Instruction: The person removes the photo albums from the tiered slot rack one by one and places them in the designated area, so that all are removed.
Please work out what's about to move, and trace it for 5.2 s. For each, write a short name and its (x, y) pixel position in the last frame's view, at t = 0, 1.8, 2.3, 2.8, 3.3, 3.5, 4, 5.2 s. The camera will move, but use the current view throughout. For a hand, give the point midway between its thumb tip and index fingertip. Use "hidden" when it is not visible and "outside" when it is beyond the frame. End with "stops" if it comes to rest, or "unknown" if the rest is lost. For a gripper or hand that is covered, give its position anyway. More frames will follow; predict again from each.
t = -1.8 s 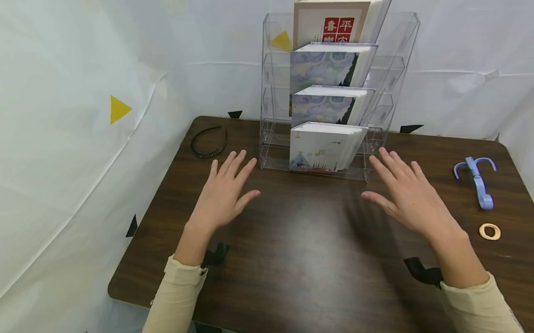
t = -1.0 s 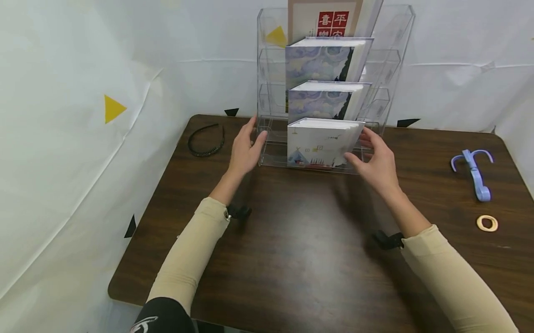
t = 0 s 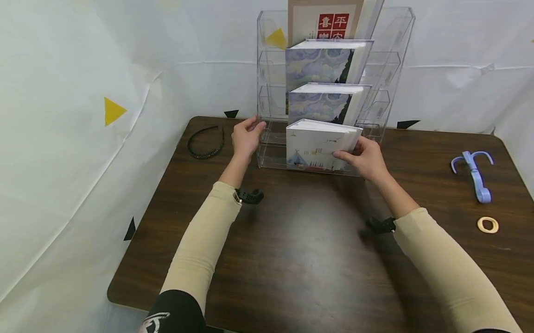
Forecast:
white photo album with tent illustration: (320, 146) hidden (411, 176) stops

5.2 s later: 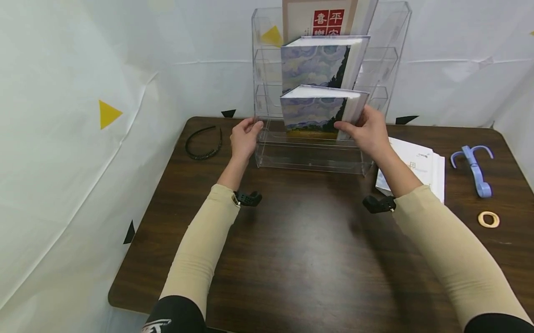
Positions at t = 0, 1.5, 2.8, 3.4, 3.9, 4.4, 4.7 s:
photo album with wheat field painting cover: (320, 113) (420, 237) (418, 248) stops
right hand: (339, 119) (439, 235) (447, 246) (446, 208) (380, 122) (349, 81) (346, 79)

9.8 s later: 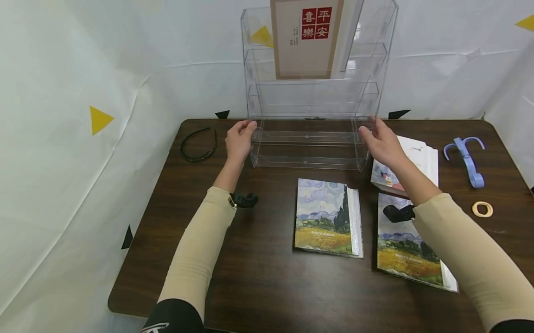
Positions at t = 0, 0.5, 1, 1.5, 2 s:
left hand: (256, 124) (256, 124) (255, 124) (250, 82) (282, 42)

